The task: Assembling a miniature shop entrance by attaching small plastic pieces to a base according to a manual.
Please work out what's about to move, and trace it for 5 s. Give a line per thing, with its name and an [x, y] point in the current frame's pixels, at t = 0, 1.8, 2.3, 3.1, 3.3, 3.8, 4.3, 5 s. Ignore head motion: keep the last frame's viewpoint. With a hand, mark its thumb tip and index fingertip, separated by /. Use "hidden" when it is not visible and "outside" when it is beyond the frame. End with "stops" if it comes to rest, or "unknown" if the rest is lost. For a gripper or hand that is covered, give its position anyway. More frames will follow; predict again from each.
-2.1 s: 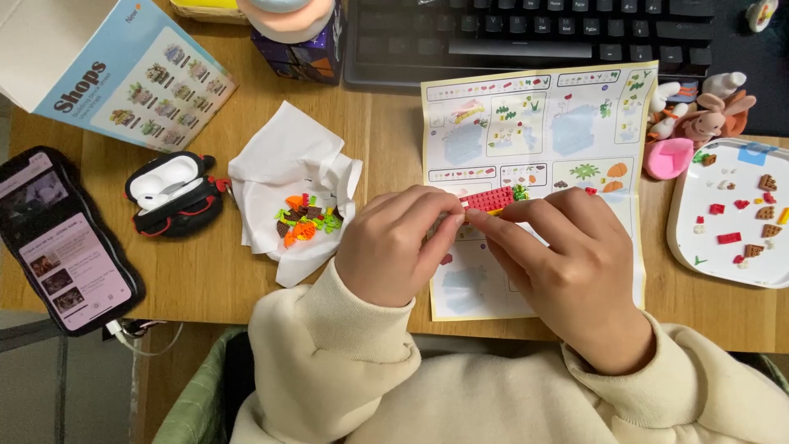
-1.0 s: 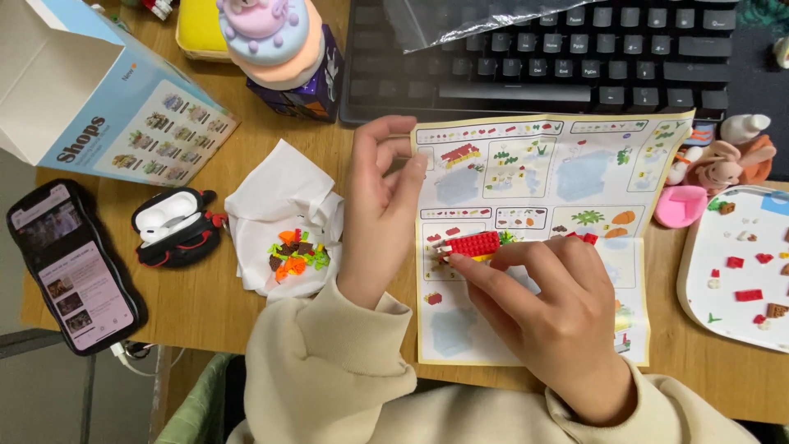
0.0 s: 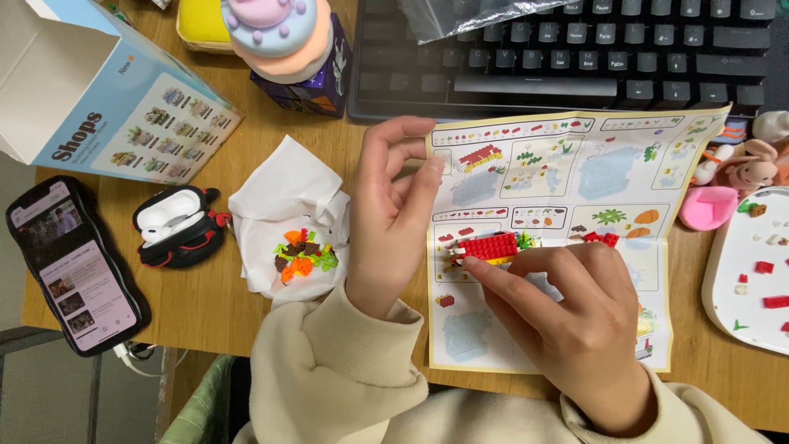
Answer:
miniature brick shop with red roof: [489, 250] [496, 260] [496, 260] [496, 260] [496, 260] [483, 263] [476, 260] [480, 256]
tiny white plastic piece: hidden hidden [613, 266] [590, 291] [592, 300] [486, 269] [467, 264] [469, 264]
left hand: [437, 158]/[430, 131] [439, 161]/[433, 132] [440, 158]/[430, 130] [436, 164]/[428, 128] [432, 188]/[413, 142] [453, 269]/[456, 244] [454, 264]/[454, 256] [455, 259]/[452, 262]
right hand: [488, 271]/[472, 258] [726, 384]/outside [637, 284]/[630, 263] [603, 298]/[604, 283] [605, 309]/[604, 295] [498, 272]/[498, 258] [475, 265]/[477, 257] [482, 271]/[474, 256]

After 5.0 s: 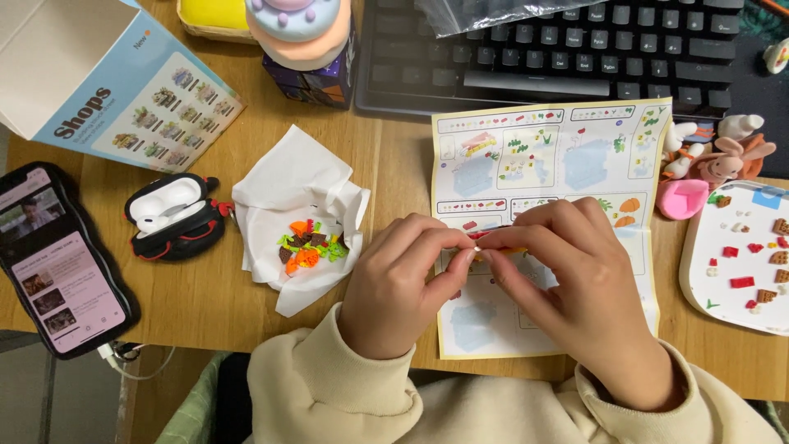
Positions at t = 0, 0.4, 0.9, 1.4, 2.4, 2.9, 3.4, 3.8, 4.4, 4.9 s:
tiny white plastic piece: [477, 249] [478, 246] [477, 247] [476, 251] [477, 251] [475, 252] [474, 249] [473, 247] [468, 244] [463, 238]
left hand: [465, 244]/[464, 246] [468, 240]/[464, 240] [459, 187]/[429, 131] [449, 158]/[435, 110] [449, 160]/[438, 110] [449, 162]/[441, 114] [447, 164]/[433, 118] [463, 257]/[466, 236] [455, 247]/[454, 244] [459, 246]/[460, 214]

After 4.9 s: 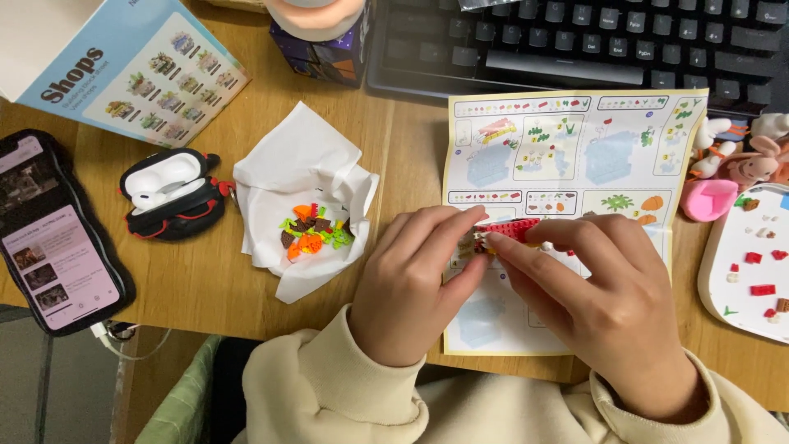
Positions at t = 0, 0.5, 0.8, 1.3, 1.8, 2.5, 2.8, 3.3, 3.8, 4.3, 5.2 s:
illustrated instruction sheet: [565, 222] [565, 222] [565, 222] [565, 222] [565, 222] [565, 222] [565, 222] [575, 229] [584, 237] stops
miniature brick shop with red roof: [507, 233] [512, 233] [515, 236] [539, 244] [541, 246] [540, 236] [533, 236] [538, 240] [545, 250] [543, 256] [540, 275]
tiny white plastic piece: [481, 237] [482, 238] [490, 242] [519, 258] [520, 255] [513, 240] [504, 238] [509, 242] [518, 252] [517, 257] [514, 276]
left hand: [476, 245]/[480, 211] [482, 247]/[490, 219] [486, 249]/[492, 220] [504, 260]/[518, 239] [505, 258]/[518, 237] [500, 247]/[519, 221] [482, 204]/[455, 133] [478, 154]/[466, 97] [489, 166]/[484, 110] [491, 173]/[485, 118] [483, 181]/[480, 135]
right hand: [510, 253]/[497, 232] [512, 253]/[494, 232] [523, 258]/[504, 234] [560, 281]/[537, 256] [554, 280]/[540, 260] [547, 270]/[526, 239] [535, 262]/[522, 239] [545, 269]/[525, 245] [559, 273]/[532, 251] [555, 279]/[531, 258] [552, 289]/[537, 283]

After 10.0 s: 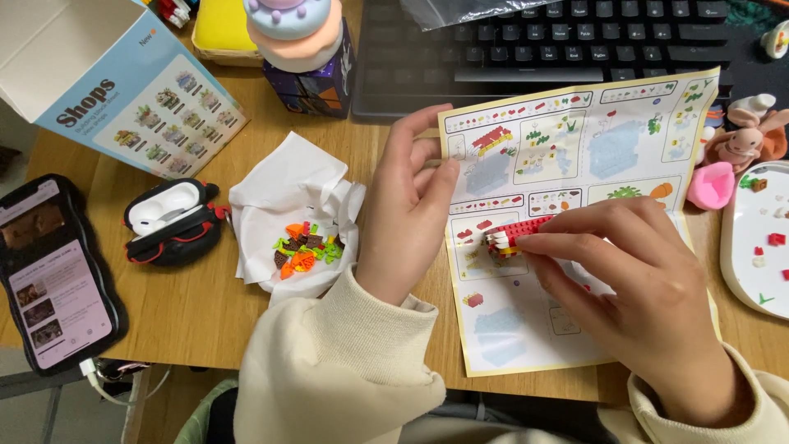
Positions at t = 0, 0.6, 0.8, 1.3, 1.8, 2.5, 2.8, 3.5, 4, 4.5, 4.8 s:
tiny white plastic piece: [498, 241] [496, 238] [498, 241] [506, 260] [513, 268] [510, 268] [466, 246] hidden hidden hidden [475, 272]
left hand: [452, 162]/[448, 113] [429, 184]/[403, 123] [469, 255]/[474, 197] [488, 277]/[508, 225] [498, 272]/[518, 251] [500, 264]/[500, 254] [455, 250]/[457, 245] [503, 309]/[527, 221] [496, 263]/[532, 222] [509, 290]/[509, 218] [470, 278]/[469, 263]
right hand: [529, 251]/[523, 240] [542, 249]/[520, 238] [535, 258]/[522, 242] [514, 265]/[529, 255] [524, 273]/[533, 264] [525, 276]/[530, 264] [525, 274]/[524, 262] [520, 263]/[539, 274] [518, 269]/[540, 271] [568, 252]/[599, 258] [605, 269]/[625, 266]

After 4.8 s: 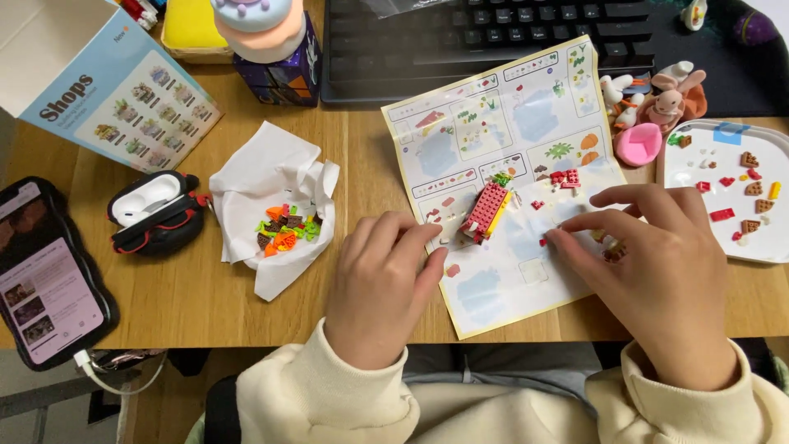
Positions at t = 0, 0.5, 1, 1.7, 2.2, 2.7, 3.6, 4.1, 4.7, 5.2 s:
tiny white plastic piece: [443, 242] [447, 241] [452, 223] [453, 221] [453, 219] [457, 212] [444, 238] hidden hidden hidden
left hand: [439, 249]/[437, 234] [444, 242]/[440, 241] [441, 228]/[439, 223] [443, 229]/[444, 226] [444, 226]/[439, 225] [446, 218]/[442, 213] [434, 241]/[436, 237] [442, 238]/[454, 226] [445, 271]/[456, 262] [446, 263]/[448, 248]
right hand: [559, 231]/[576, 227] [534, 237]/[541, 214] [470, 230]/[460, 209] [469, 229]/[459, 212] [468, 226]/[461, 211] [477, 217]/[467, 203] [465, 231]/[463, 218] [455, 244]/[461, 227] [451, 277]/[466, 267] [456, 255]/[457, 244]

